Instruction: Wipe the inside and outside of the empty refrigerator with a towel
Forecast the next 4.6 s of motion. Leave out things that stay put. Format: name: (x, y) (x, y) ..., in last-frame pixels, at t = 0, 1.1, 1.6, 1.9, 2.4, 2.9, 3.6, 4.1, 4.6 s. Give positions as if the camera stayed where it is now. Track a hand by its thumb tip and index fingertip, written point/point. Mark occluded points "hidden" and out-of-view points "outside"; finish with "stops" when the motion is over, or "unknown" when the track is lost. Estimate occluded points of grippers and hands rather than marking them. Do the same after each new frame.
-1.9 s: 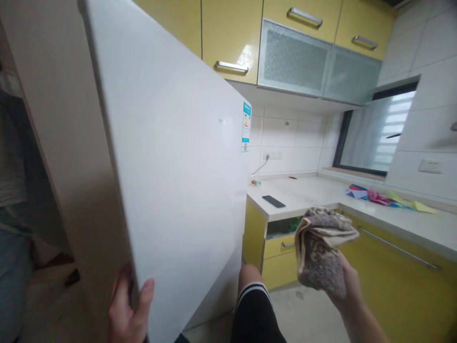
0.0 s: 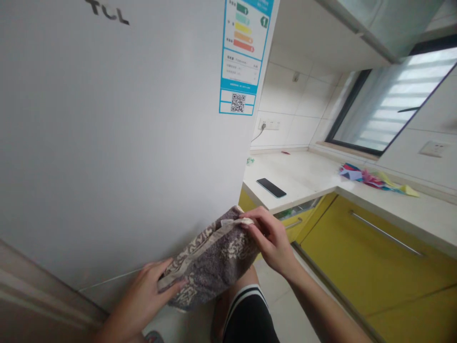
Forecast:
brown patterned towel: (211, 261) (199, 300) (197, 304) (197, 310) (211, 294) (189, 292) (196, 294) (177, 277) (196, 296)
left hand: (187, 280)/(180, 269) (185, 266)/(189, 263) (189, 265)/(190, 269) (191, 267)/(190, 270) (170, 258)/(167, 248) (190, 260)/(195, 251) (179, 260)/(183, 254) (149, 264)/(150, 256) (156, 270)/(157, 255)
right hand: (245, 221)/(240, 220) (195, 257)/(196, 247) (196, 264)/(195, 253) (190, 283)/(190, 254) (250, 267)/(249, 265) (188, 283)/(197, 260) (199, 297)/(197, 267) (219, 262)/(204, 256) (216, 269)/(229, 264)

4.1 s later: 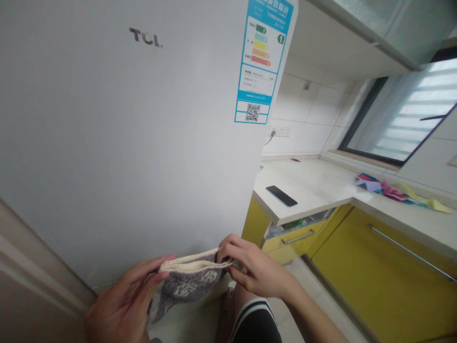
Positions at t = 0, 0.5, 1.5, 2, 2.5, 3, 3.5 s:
brown patterned towel: (189, 283) (208, 304) (210, 293) (213, 277) (199, 265) (204, 263) (226, 280)
left hand: (163, 266)/(163, 258) (169, 273)/(169, 258) (189, 266)/(194, 261) (187, 273)/(177, 258) (182, 269)/(169, 245) (178, 268)/(172, 260) (191, 267)/(186, 254)
right hand: (230, 271)/(215, 263) (229, 278)/(241, 273) (229, 256)/(216, 247) (226, 263)/(232, 221) (222, 259)/(216, 228) (234, 257)/(231, 247) unknown

